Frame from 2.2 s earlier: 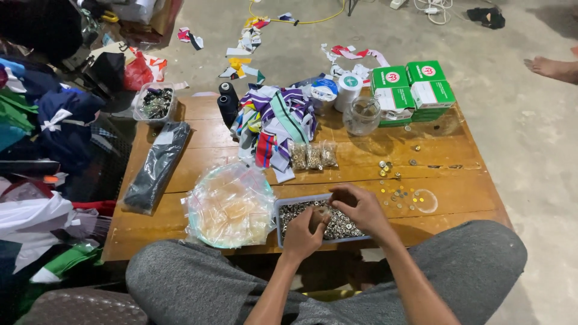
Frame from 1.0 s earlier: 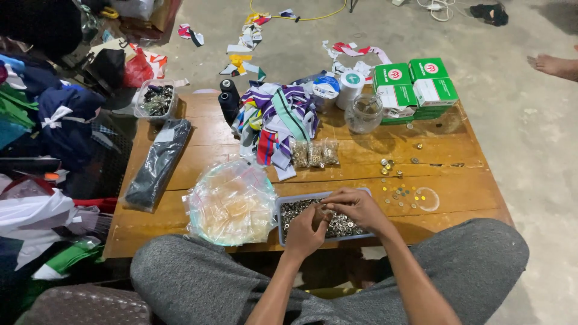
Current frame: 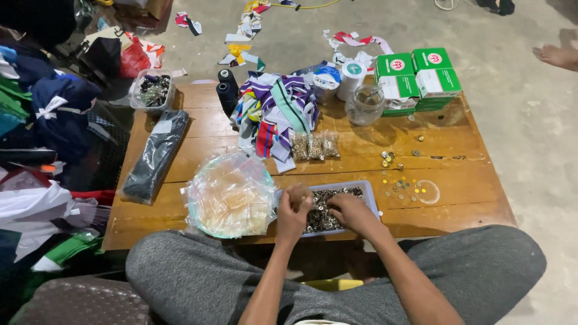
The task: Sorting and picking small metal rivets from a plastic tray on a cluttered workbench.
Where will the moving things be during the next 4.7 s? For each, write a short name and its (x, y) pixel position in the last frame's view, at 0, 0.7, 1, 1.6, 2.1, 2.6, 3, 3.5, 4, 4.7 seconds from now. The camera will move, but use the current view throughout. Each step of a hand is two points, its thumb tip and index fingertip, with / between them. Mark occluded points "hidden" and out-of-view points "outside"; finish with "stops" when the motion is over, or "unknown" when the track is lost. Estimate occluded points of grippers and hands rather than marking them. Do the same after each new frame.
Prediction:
small clear plastic bag of rivets: (299, 196) (313, 200) (313, 201) (321, 207) (319, 203) (310, 199) (315, 202) (323, 205) stops
left hand: (311, 198)/(303, 192) (328, 208)/(315, 193) (325, 205)/(315, 193) (329, 211)/(327, 205) (331, 212)/(321, 194) (323, 204)/(311, 192) (328, 207)/(317, 198) (331, 215)/(323, 200) (329, 216)/(320, 197) (331, 215)/(325, 196)
right hand: (331, 211)/(327, 205) (340, 195)/(338, 190) (339, 190)/(336, 185) (336, 198)/(324, 191) (339, 201)/(335, 194) (339, 198)/(331, 192) (343, 198)/(338, 188) (340, 189)/(336, 184) (332, 198)/(330, 189) (332, 202)/(326, 194)

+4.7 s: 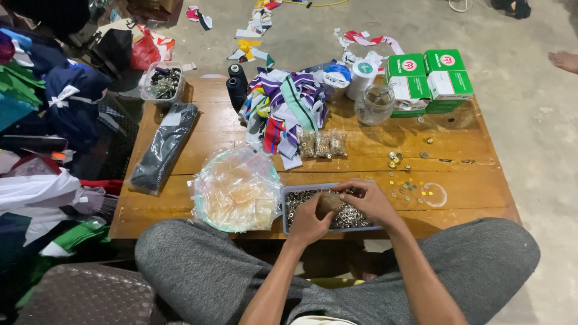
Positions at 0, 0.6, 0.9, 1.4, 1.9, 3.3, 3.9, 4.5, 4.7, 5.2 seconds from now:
right hand: (339, 200)/(333, 191) (345, 201)/(344, 193) (347, 191)/(344, 188) (347, 202)/(343, 201) (349, 203)/(351, 203) (345, 195)/(337, 187) (351, 195)/(345, 191) (342, 206)/(340, 199) (341, 204)/(341, 199) (341, 193)/(339, 192)

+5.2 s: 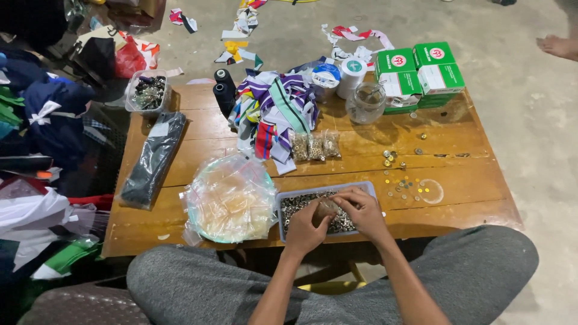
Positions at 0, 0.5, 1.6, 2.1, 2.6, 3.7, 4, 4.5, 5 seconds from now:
small clear plastic bag of rivets: (325, 210) (316, 207) (324, 208) (316, 206) (316, 205) (317, 206) (322, 210) (325, 211) (312, 206)
left hand: (333, 218)/(328, 201) (324, 207)/(323, 200) (331, 217)/(328, 201) (321, 205)/(320, 200) (323, 206)/(320, 198) (323, 207)/(321, 198) (333, 214)/(326, 203) (332, 219)/(328, 202) (322, 207)/(317, 195)
right hand: (335, 199)/(333, 198) (333, 205)/(329, 197) (335, 204)/(331, 198) (334, 210)/(329, 203) (343, 203)/(335, 193) (338, 206)/(336, 192) (342, 201)/(339, 187) (341, 203)/(337, 191) (350, 205)/(343, 195)

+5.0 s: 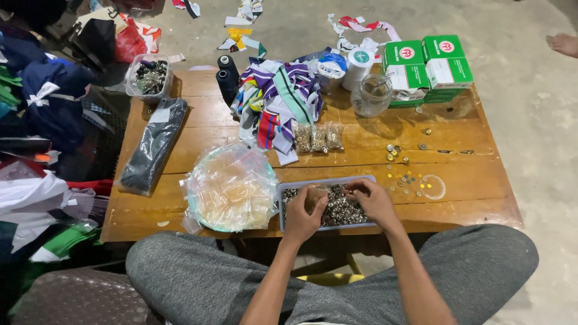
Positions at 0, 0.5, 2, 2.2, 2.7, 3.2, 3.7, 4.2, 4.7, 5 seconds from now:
right hand: (353, 198)/(346, 187) (337, 203)/(333, 193) (338, 196)/(336, 187) (339, 196)/(337, 188) (338, 198)/(339, 192) (340, 197)/(341, 191) (332, 209)/(329, 201) (338, 200)/(338, 193) (339, 197)/(337, 188) (343, 198)/(341, 189)

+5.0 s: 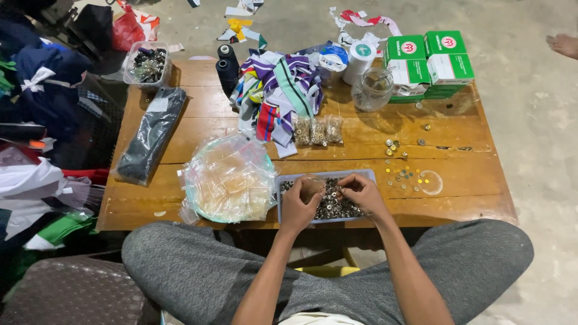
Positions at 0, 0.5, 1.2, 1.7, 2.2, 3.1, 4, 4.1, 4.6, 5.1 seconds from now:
small clear plastic bag of rivets: (312, 189) (312, 189) (312, 189) (311, 189) (312, 188) (311, 188) (311, 188) (312, 188) (319, 198) (321, 199)
left hand: (322, 192)/(313, 182) (323, 192)/(314, 179) (324, 192)/(314, 181) (323, 192)/(314, 182) (323, 191)/(314, 183) (323, 192)/(314, 181) (325, 192)/(315, 183) (324, 192)/(315, 183) (333, 200)/(329, 192) (333, 200)/(327, 197)
right hand: (341, 192)/(339, 183) (349, 186)/(345, 183) (337, 186)/(336, 179) (336, 189)/(337, 182) (337, 188)/(339, 183) (335, 187)/(337, 180) (337, 188)/(337, 181) (336, 189)/(337, 181) (328, 196)/(331, 191) (329, 194)/(332, 191)

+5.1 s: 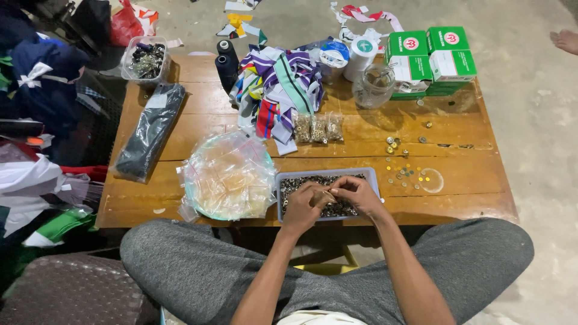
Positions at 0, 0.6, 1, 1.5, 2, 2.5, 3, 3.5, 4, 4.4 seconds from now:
small clear plastic bag of rivets: (322, 197) (319, 195) (319, 195) (305, 184) (298, 177) (292, 185) (301, 186) (308, 188) (307, 188) (313, 191)
left hand: (333, 198)/(328, 195) (331, 200)/(325, 189) (329, 201)/(324, 193) (318, 190)/(308, 173) (311, 187)/(302, 172) (303, 190)/(297, 185) (312, 185)/(306, 189) (320, 192)/(313, 187) (320, 192)/(313, 187) (320, 197)/(317, 189)
right hand: (330, 192)/(333, 189) (348, 186)/(336, 177) (333, 195)/(316, 184) (339, 187)/(327, 175) (330, 191)/(324, 184) (339, 189)/(328, 182) (331, 184)/(328, 180) (331, 189)/(326, 183) (332, 191)/(328, 185) (327, 183)/(326, 178)

